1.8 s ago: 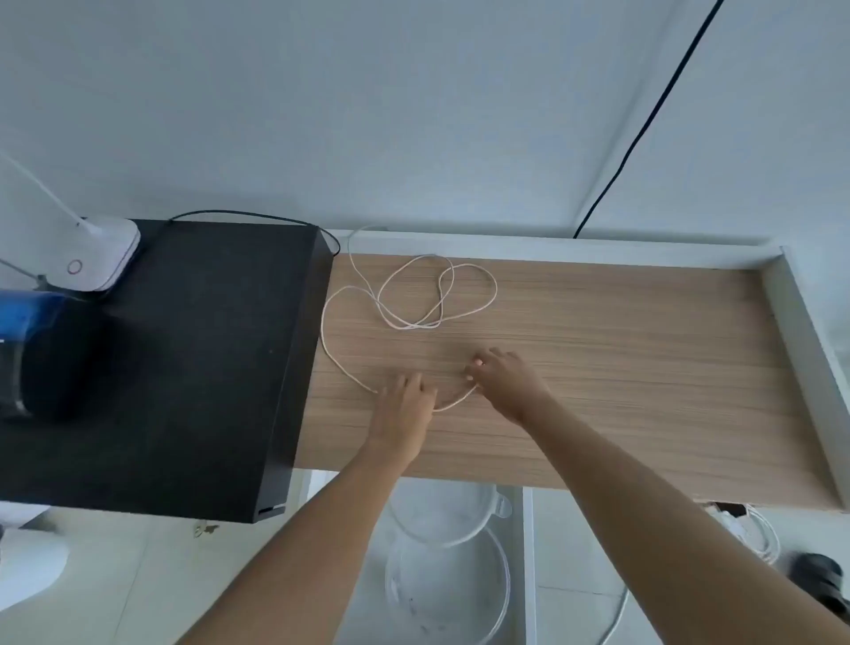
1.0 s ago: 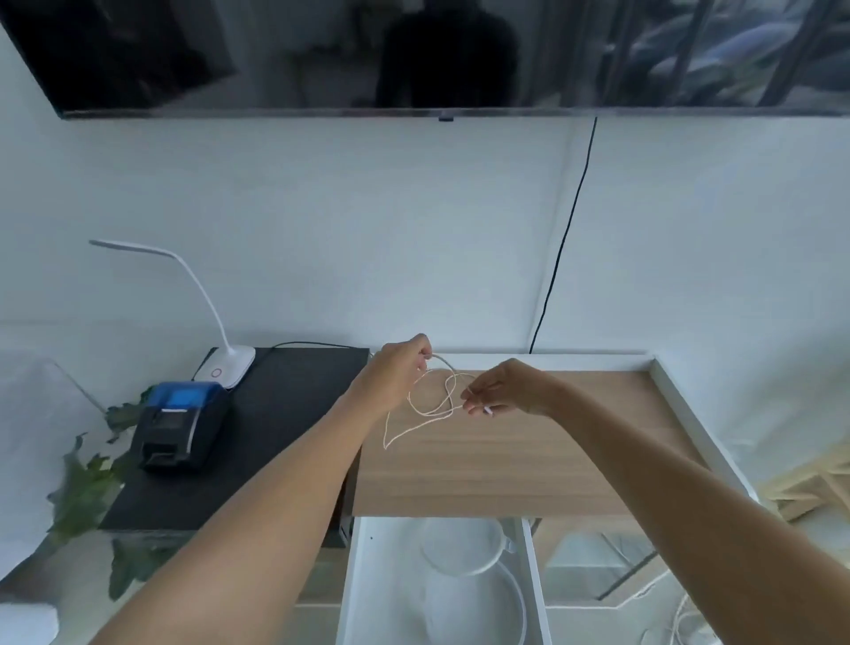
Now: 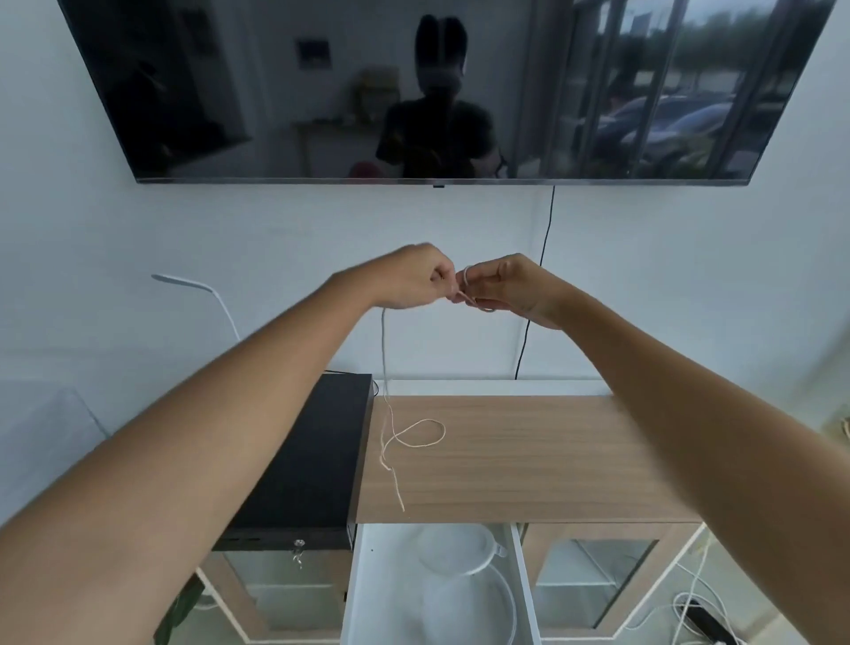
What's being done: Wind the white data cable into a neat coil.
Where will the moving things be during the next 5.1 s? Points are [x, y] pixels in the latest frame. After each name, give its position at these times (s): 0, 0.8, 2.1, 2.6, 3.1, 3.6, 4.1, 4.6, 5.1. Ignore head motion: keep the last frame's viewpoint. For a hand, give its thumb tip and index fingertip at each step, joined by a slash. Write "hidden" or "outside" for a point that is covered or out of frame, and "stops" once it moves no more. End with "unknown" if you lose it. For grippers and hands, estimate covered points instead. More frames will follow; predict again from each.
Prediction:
white data cable: [389, 406] [458, 388] [441, 379] [503, 281] [506, 238] [508, 281] [502, 232] [514, 290] [506, 272]
left hand: [451, 284]/[450, 300] [494, 259]/[506, 273] [503, 292]/[510, 312] [501, 239]/[491, 248] [502, 281]/[513, 303] [479, 242]/[484, 257] [505, 298]/[521, 312] [489, 273]/[485, 284] [465, 249]/[485, 260]
right hand: [467, 292]/[454, 296] [503, 238]/[489, 231] [511, 254]/[498, 264] [501, 269]/[480, 277] [513, 213]/[490, 214] [502, 265]/[482, 283] [512, 203]/[487, 203] [501, 285]/[501, 309] [504, 252]/[477, 258]

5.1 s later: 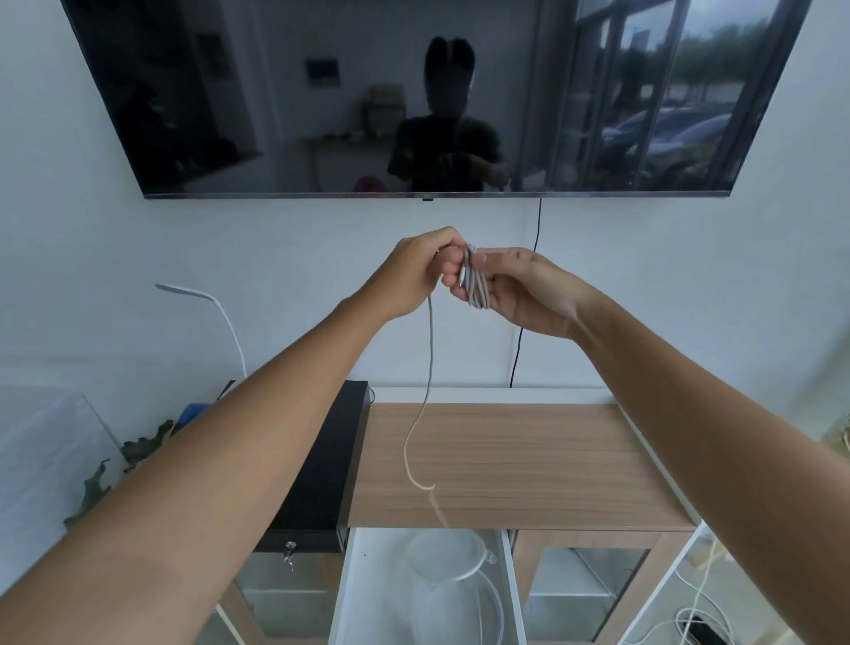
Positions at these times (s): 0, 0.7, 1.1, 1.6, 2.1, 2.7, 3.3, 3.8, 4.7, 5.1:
white data cable: [475, 279] [474, 279] [476, 270] [481, 253] [477, 268] [490, 267] [478, 279] [484, 236] [476, 273] [502, 248]
left hand: [439, 259]/[457, 269] [466, 241]/[458, 255] [466, 220]/[465, 233] [468, 291]/[474, 313] [461, 223]/[464, 239] [481, 294]/[480, 318] [457, 235]/[460, 251] [481, 290]/[490, 315] [448, 250]/[466, 243] [478, 309]/[474, 321]
right hand: [470, 261]/[445, 266] [480, 245]/[451, 278] [476, 248]/[448, 262] [486, 236]/[463, 253] [476, 242]/[446, 260] [483, 254]/[467, 267] [470, 260]/[450, 278] [487, 225]/[461, 223] [473, 243]/[446, 260] [499, 230]/[481, 247]

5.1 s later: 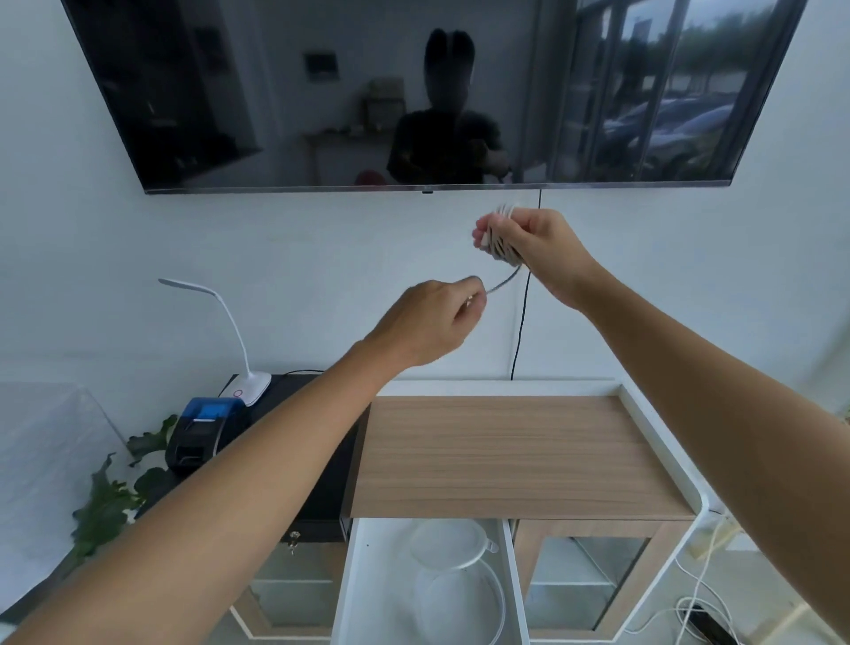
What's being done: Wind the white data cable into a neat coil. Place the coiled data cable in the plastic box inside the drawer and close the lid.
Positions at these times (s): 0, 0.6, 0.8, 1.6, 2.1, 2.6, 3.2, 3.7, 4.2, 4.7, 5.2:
white data cable: [501, 238] [486, 289] [469, 297] [452, 333] [418, 384] [431, 439] [459, 497] [462, 556] [458, 569] [437, 546] [437, 546]
round translucent plastic lid: [448, 544] [448, 544] [448, 544] [448, 544] [448, 544] [448, 544] [448, 544] [448, 544] [448, 544] [445, 542] [451, 573]
left hand: [477, 299]/[473, 310] [452, 260]/[449, 264] [450, 266]/[460, 264] [447, 335]/[454, 325] [424, 378]/[428, 369] [442, 453]/[444, 436] [460, 565]/[452, 511] [462, 632]/[456, 584] [450, 635]/[446, 600] [411, 552]/[404, 542] [423, 580]/[408, 550]
right hand: [497, 220]/[480, 238] [458, 290]/[488, 310] [458, 268]/[495, 295] [443, 279]/[467, 319] [443, 330]/[444, 359] [450, 414]/[455, 430] [476, 558]/[464, 513] [474, 623]/[473, 595] [491, 621]/[483, 615] [482, 543]/[488, 534] [480, 577]/[486, 546]

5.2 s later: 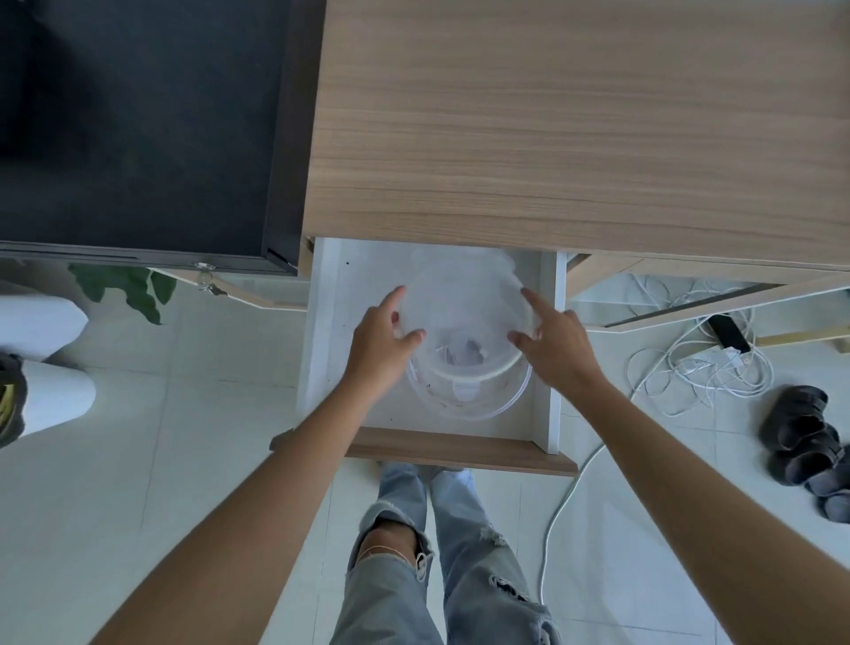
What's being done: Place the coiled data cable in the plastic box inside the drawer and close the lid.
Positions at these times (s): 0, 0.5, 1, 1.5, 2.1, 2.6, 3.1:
round translucent plastic lid: [465, 319] [446, 343] stops
left hand: [423, 330]/[401, 285] [401, 354]/[386, 307] [392, 353]/[378, 310] [406, 360]/[377, 309] [441, 415]/[437, 336] [452, 405]/[437, 332] [422, 384]/[413, 279]
right hand: [509, 330]/[524, 286] [496, 368]/[514, 321] [487, 364]/[505, 318] [494, 368]/[506, 318] [460, 342]/[486, 283] [459, 347]/[485, 280] [458, 393]/[469, 288]

